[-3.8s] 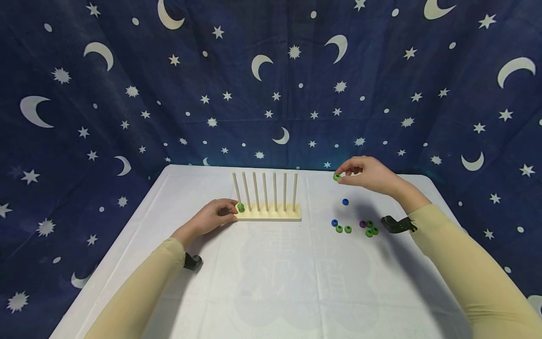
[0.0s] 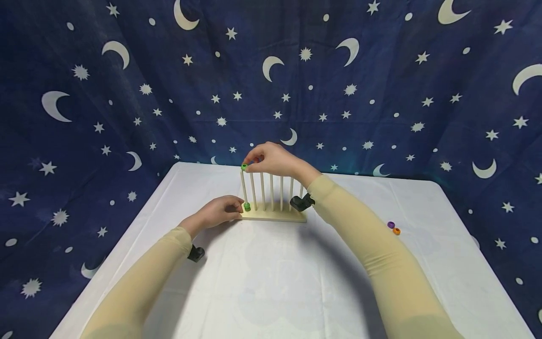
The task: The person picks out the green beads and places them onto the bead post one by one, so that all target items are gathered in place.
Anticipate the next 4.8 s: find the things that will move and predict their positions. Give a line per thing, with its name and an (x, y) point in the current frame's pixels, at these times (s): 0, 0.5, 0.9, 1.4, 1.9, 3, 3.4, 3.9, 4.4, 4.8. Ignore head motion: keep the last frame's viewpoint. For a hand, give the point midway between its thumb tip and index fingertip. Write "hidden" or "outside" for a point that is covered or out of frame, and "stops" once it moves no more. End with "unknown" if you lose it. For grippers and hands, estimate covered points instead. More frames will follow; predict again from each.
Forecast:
green bead: (245, 168) (241, 168) (240, 171) (241, 173) (247, 203) stops
right hand: (246, 169) (242, 171) (241, 172) (242, 173) (249, 169) (327, 177) (342, 193) (361, 208) (373, 218) (380, 225)

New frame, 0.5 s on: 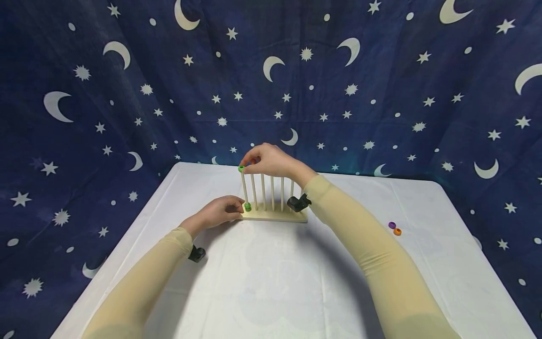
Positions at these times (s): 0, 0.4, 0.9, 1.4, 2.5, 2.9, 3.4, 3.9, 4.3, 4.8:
green bead: (241, 169) (241, 171) (241, 173) (248, 203) stops
right hand: (243, 171) (242, 172) (243, 173) (249, 169) (328, 178) (342, 194) (361, 209) (373, 219) (381, 226) (388, 233)

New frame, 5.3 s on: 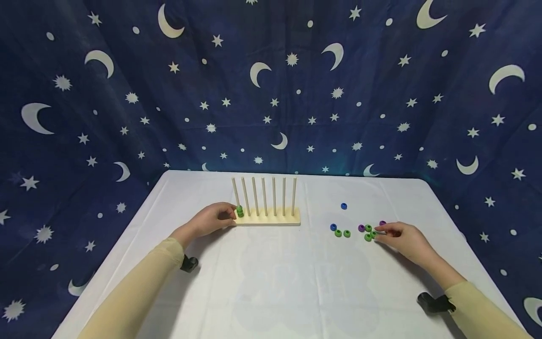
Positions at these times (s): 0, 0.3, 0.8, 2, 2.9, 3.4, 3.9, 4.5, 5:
green bead: (373, 234) (373, 234) (373, 233) (373, 233) (376, 230) (372, 217) (359, 196) (340, 186) (329, 181)
right hand: (379, 236) (379, 235) (379, 237) (378, 237) (382, 233) (377, 220) (363, 199) (343, 188) (332, 183)

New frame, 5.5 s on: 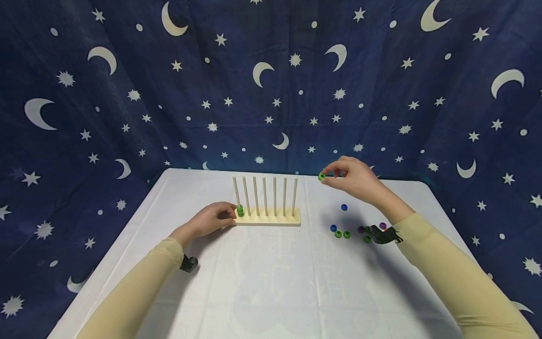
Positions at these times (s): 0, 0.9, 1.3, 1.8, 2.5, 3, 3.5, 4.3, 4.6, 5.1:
green bead: (322, 177) (305, 173) (297, 172) (286, 171) (271, 171) (259, 170) (245, 172) (234, 173) stops
right hand: (324, 179) (307, 176) (299, 175) (288, 174) (272, 173) (261, 171) (247, 174) (235, 176) stops

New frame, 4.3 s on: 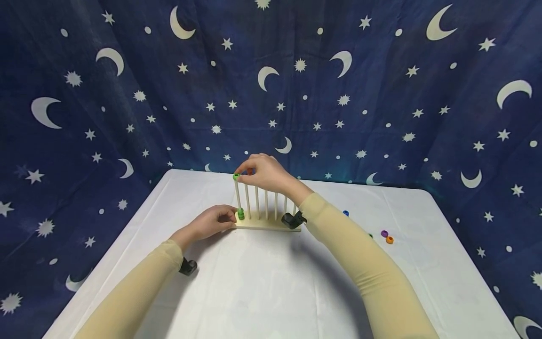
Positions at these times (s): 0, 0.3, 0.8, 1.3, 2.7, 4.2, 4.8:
green bead: (236, 176) (236, 177) (235, 178) (235, 180) (241, 207) stops
right hand: (238, 178) (238, 178) (236, 179) (236, 182) (251, 174) (331, 190) (347, 198)

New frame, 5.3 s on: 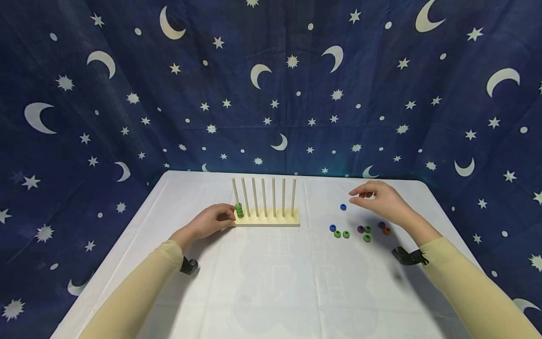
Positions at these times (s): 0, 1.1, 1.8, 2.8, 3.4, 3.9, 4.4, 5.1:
right hand: (353, 199) (366, 215) (371, 229) (373, 241) stops

